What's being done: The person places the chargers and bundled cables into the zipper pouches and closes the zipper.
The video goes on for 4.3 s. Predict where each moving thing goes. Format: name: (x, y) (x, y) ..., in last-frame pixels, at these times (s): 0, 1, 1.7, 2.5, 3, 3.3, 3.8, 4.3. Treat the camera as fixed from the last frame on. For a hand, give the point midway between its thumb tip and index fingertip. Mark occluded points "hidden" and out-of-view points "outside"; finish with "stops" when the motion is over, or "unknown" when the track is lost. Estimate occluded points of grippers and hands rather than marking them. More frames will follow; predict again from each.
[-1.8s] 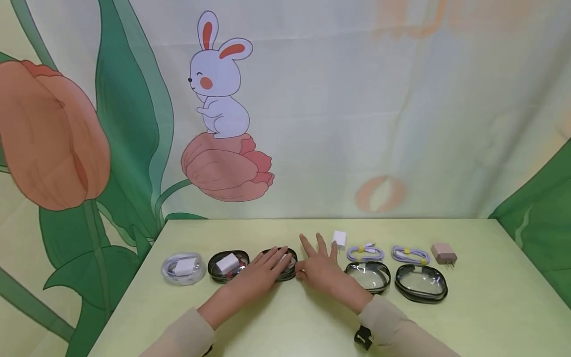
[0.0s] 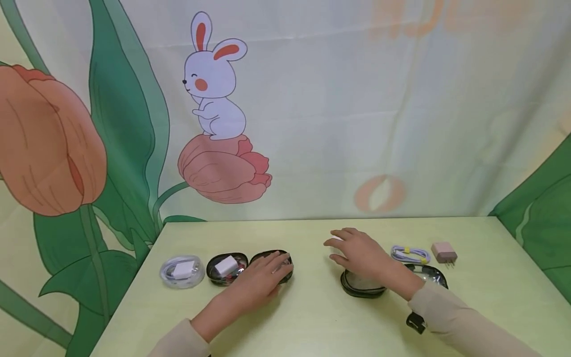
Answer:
black-rimmed clear zipper pouch: (364, 283) (364, 283) (365, 280) (357, 279) (343, 281) (343, 282) (341, 280) (337, 273)
left hand: (281, 264) (334, 271) (338, 274) (338, 275) (336, 270) (341, 265) (339, 265) (332, 257)
right hand: (318, 243) (344, 237) (349, 236) (352, 239) (349, 243) stops

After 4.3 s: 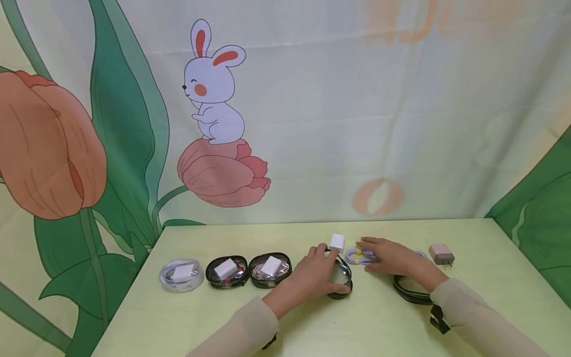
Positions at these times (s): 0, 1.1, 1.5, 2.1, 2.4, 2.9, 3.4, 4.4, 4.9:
coiled white cable with yellow ties: (361, 256) (361, 257) (361, 258) (360, 256) (360, 255) (360, 251) (360, 248) (347, 256) (347, 272)
right hand: (346, 247) (346, 248) (346, 250) (346, 247) (346, 247) (346, 243) (345, 240) (333, 246) (331, 257)

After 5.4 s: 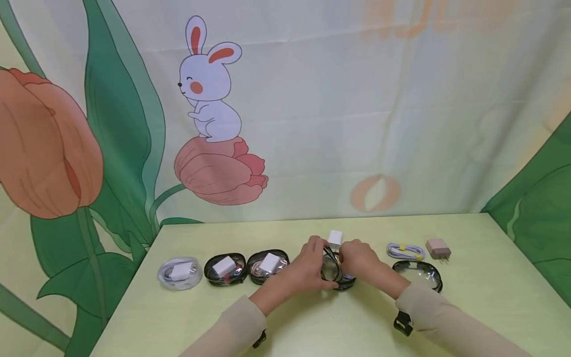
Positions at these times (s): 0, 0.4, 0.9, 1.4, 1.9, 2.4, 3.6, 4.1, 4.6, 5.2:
white charger plug: (335, 238) (335, 238) (335, 238) (333, 241) (336, 239) (338, 236) (346, 248) (349, 262) (354, 272) (352, 269)
right hand: (335, 254) (329, 257) (328, 244) (321, 233) (321, 233) (323, 231) (331, 242) (334, 256) (337, 266) (336, 263)

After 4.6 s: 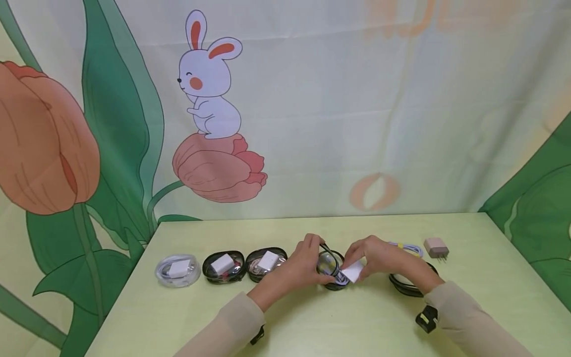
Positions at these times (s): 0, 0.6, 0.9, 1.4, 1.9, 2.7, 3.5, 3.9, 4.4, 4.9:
white charger plug: (352, 271) (350, 267) (345, 261) (340, 261) (331, 259) (326, 265) (328, 264) (329, 266) hidden hidden
left hand: (318, 251) (320, 251) (318, 250) (318, 249) (317, 249) (318, 248) (312, 261) stops
right hand: (336, 265) (335, 261) (330, 255) (326, 254) (322, 249) (323, 251) (324, 240) (323, 244) (326, 246) (331, 253)

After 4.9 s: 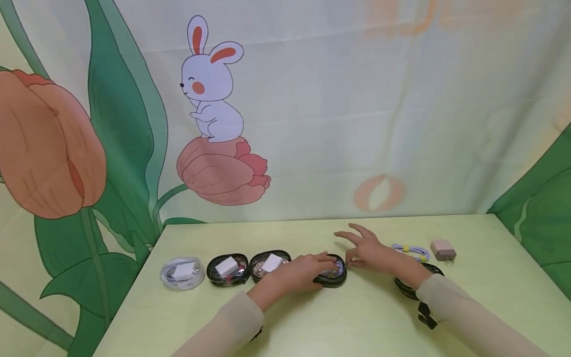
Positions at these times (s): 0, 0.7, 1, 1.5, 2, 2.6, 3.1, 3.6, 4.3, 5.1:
left hand: (319, 266) (322, 263) (322, 262) (324, 263) (324, 264) (327, 262) (320, 262) (319, 256) stops
right hand: (336, 256) (338, 272) (335, 273) (338, 256) (339, 264) (334, 273) (336, 257) (339, 263) (338, 259) (330, 266)

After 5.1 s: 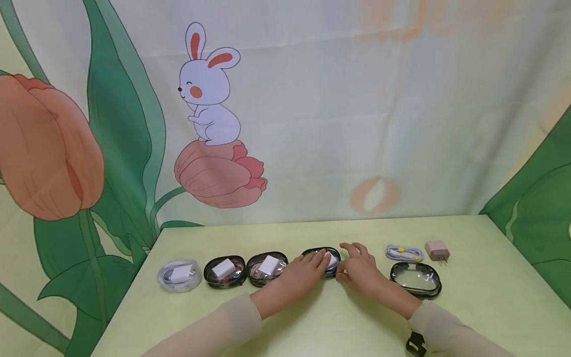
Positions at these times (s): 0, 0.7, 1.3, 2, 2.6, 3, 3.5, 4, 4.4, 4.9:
white charger plug: (329, 261) hidden hidden hidden hidden (318, 263) stops
black-rimmed clear zipper pouch: (415, 280) (415, 280) (415, 280) (415, 280) (415, 280) (415, 280) (417, 280) (404, 277) (403, 278) (394, 282)
left hand: (314, 254) (313, 258) (312, 261) (312, 261) (323, 259) (353, 271) (379, 275) (376, 278) (379, 276) (380, 274)
right hand: (327, 267) (322, 269) (334, 258) (361, 245) (379, 238) (386, 237) (387, 238) (385, 238) (386, 240) (386, 243)

